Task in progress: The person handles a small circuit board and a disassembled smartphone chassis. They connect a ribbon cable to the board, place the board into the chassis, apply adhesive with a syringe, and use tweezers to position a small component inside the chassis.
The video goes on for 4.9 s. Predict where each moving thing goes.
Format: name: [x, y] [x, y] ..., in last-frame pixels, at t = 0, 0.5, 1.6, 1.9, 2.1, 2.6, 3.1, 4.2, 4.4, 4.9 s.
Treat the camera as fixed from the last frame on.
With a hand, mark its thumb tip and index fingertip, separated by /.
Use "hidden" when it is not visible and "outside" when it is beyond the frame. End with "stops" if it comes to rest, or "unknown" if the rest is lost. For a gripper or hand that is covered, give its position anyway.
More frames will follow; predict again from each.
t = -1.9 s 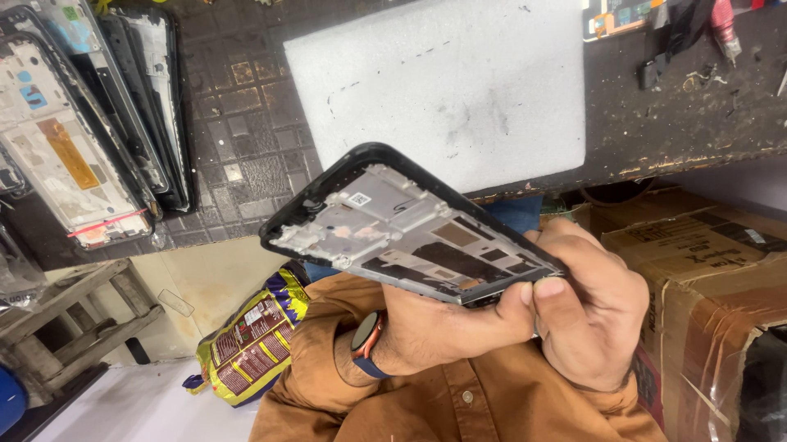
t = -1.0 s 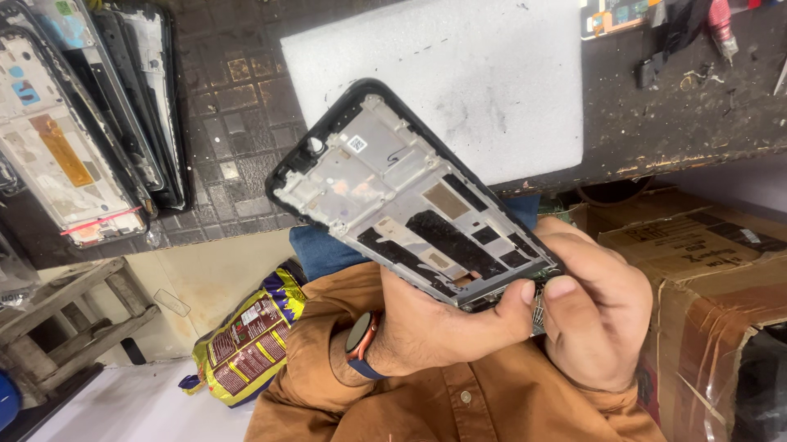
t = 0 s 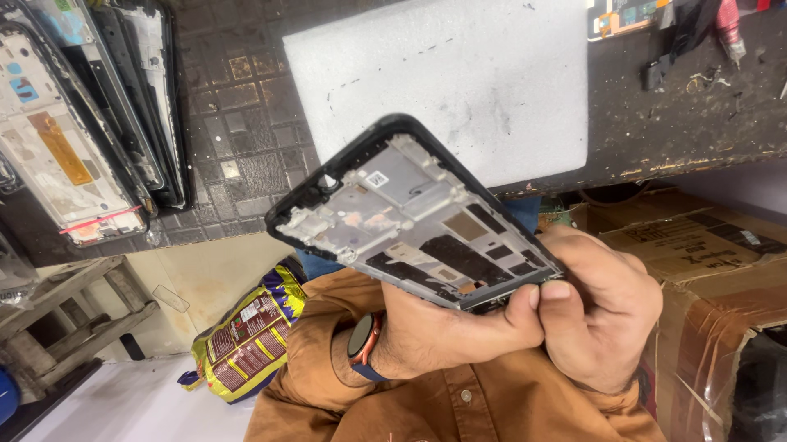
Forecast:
black-rimmed smartphone chassis: [412, 221] [413, 197] [417, 188] [423, 185] [431, 172] [422, 136] [419, 108] [427, 69] [428, 67] [408, 57]
small green circuit board: [516, 291] [519, 282] [526, 276] [530, 277] [541, 274] [535, 254] [536, 247] [546, 150] [539, 142] [517, 144]
left hand: [538, 300]/[511, 254] [531, 288]/[509, 252] [525, 293]/[523, 256] [524, 291]/[527, 265] [521, 285]/[514, 239] [511, 254]/[513, 228] [507, 240]/[510, 228] [459, 146]/[409, 79] [438, 129]/[377, 56] [479, 183]/[499, 130]
right hand: [547, 270]/[530, 253] [555, 272]/[530, 252] [542, 262]/[552, 239] [549, 264]/[552, 242] [583, 256]/[555, 229] [545, 266]/[569, 246] [545, 256]/[570, 246] [566, 142]/[586, 141] [559, 135]/[583, 122] [532, 144]/[548, 131]

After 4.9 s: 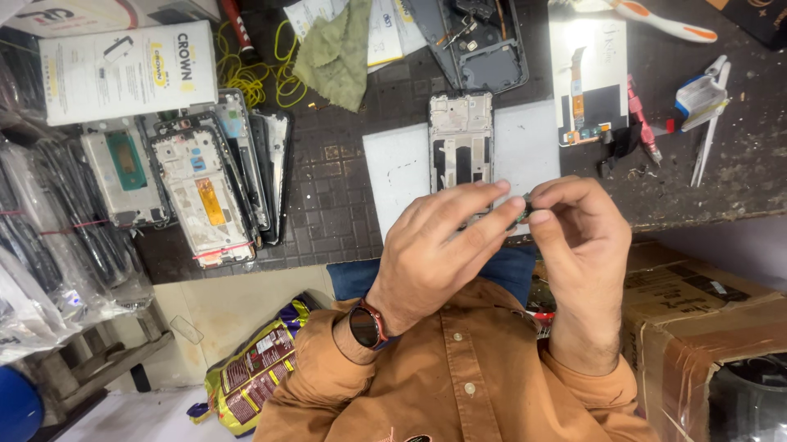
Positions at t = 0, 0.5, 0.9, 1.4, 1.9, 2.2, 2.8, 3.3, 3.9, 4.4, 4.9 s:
small green circuit board: [523, 209] [520, 218] [518, 218] [525, 228] [524, 231] [523, 236] [529, 249] [515, 255] [523, 240] [523, 247] [522, 254]
left hand: [501, 230]/[515, 201] [498, 228]/[497, 211] [496, 229]/[497, 217] [504, 248]/[516, 234] [505, 254]/[518, 241] [508, 265]/[518, 255] [518, 266]/[509, 262] [511, 265]/[492, 263] [513, 253]/[507, 247] [516, 258]/[506, 246] [516, 267]/[512, 248]
right hand: [531, 209]/[540, 201] [534, 227]/[543, 230] [538, 229]/[544, 232] [567, 232]/[574, 234] [548, 226]/[559, 231] [545, 231]/[561, 243] [548, 241]/[547, 257] [508, 265]/[534, 246] [514, 240]/[529, 244] [528, 257]/[545, 245] [519, 248]/[544, 238]

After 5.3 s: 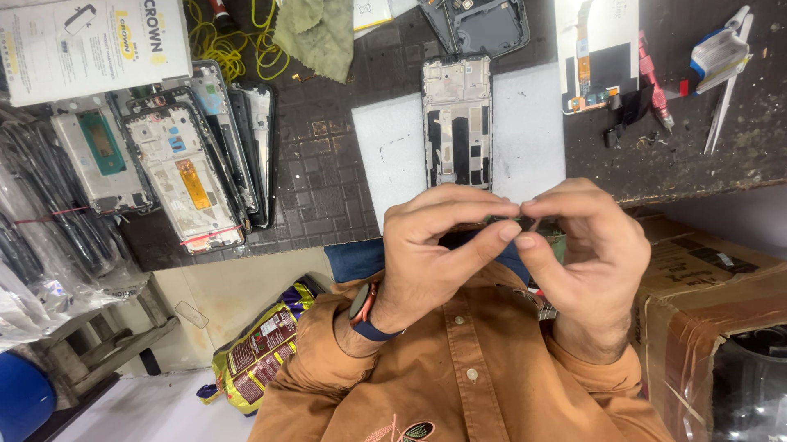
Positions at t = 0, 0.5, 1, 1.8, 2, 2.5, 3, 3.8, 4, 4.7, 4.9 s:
small green circuit board: [513, 221] [512, 216] [510, 218] [512, 223] [511, 222] [508, 227] [505, 225] [504, 197] [497, 201] [503, 212] [500, 208]
left hand: [509, 229]/[509, 206] [511, 225]/[513, 195] [511, 230]/[513, 197] [508, 231]/[509, 217] [507, 234]/[509, 214] [499, 237]/[506, 208] [498, 235]/[508, 205] [437, 198]/[441, 174] [464, 217]/[466, 185] [485, 224]/[491, 202] [476, 215]/[488, 195]
right hand: [519, 232]/[539, 209] [525, 220]/[535, 203] [521, 228]/[534, 207] [523, 225]/[537, 208] [526, 222]/[539, 220] [522, 229]/[539, 224] [521, 226]/[533, 216] [518, 201]/[523, 187] [515, 209]/[514, 194] stops

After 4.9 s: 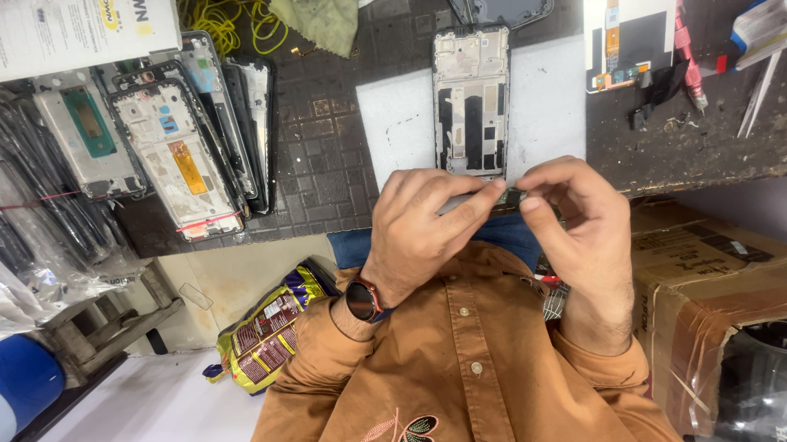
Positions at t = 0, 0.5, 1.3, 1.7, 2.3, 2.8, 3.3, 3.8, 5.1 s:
small green circuit board: [512, 195] [497, 192] [477, 185] [475, 184] [475, 183] [479, 182] [480, 181] [482, 176] [417, 170]
left hand: [486, 203]/[500, 182] [473, 201]/[485, 175] [462, 203]/[463, 180] [459, 198]/[465, 187] [461, 198]/[464, 191] [463, 202]/[469, 184] [464, 202]/[471, 185] [469, 206]/[478, 181] [502, 179]/[422, 107]
right hand: [524, 200]/[528, 183] [515, 193]/[519, 179] [502, 187]/[490, 175] [500, 189]/[490, 177] [499, 183]/[488, 171] [505, 186]/[501, 174] [506, 206]/[493, 178] [488, 216]/[497, 177] [494, 215]/[520, 185]

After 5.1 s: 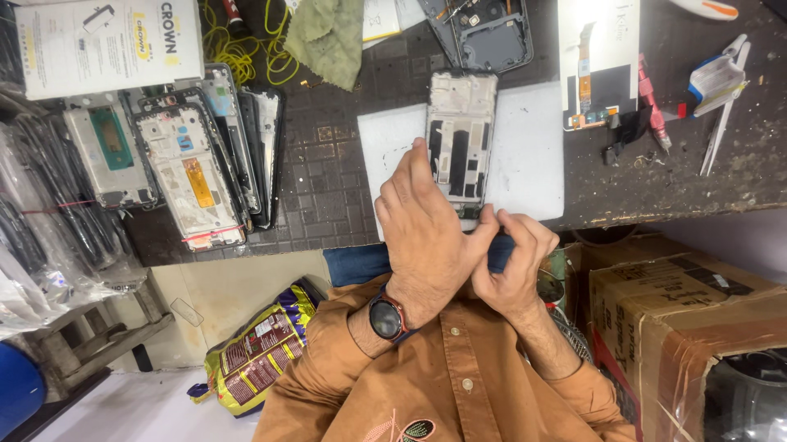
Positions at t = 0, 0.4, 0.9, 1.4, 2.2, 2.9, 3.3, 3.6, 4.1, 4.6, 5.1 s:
black-rimmed smartphone chassis: [460, 147] [478, 165] [473, 170] stops
small green circuit board: [467, 214] [467, 214] [467, 214] [467, 214] [467, 214] [467, 214] [467, 214] [467, 214] [467, 214] [467, 214] [411, 199]
left hand: [487, 208]/[415, 142] [463, 231]/[426, 139] [417, 217]/[401, 147] [408, 224]/[413, 201] [410, 232]/[420, 206] [412, 233]/[420, 207] [407, 229]/[414, 199] [411, 225]/[393, 172] [413, 219]/[402, 176] [414, 222]/[401, 179] [413, 216]/[405, 174]
right hand: [482, 241]/[505, 214] [483, 241]/[503, 210] [485, 242]/[499, 211] [484, 244]/[498, 212] [483, 245]/[499, 213] [485, 248]/[502, 215] [486, 241]/[500, 217] [486, 238]/[499, 217] [484, 238]/[496, 220] [482, 242]/[492, 220] [472, 246]/[489, 212]

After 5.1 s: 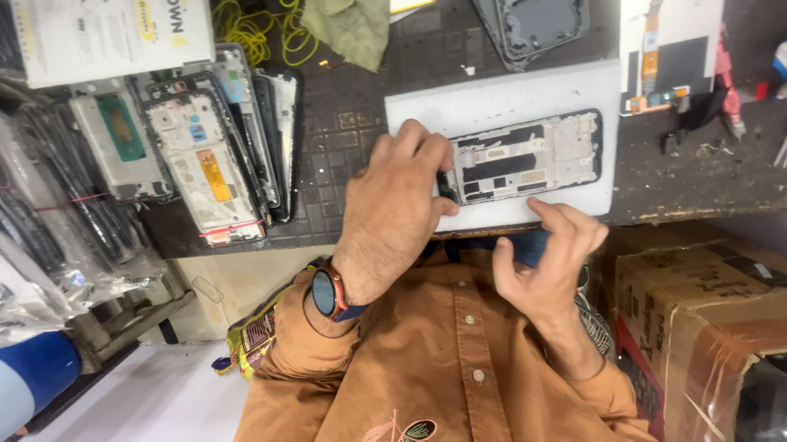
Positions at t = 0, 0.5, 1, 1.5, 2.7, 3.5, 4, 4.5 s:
small green circuit board: [446, 187] [448, 191] [447, 191] [574, 164] hidden hidden [618, 90] [618, 90]
left hand: [452, 208]/[445, 163] [452, 217]/[441, 170] [446, 217]/[431, 170] [453, 218]/[434, 174] [452, 216]/[430, 182] [457, 217]/[435, 134] [479, 217]/[452, 124] [497, 213]/[452, 146]
right hand: [511, 238]/[534, 203] [464, 218]/[473, 203] [462, 204]/[472, 202] [587, 175]/[592, 185] unknown

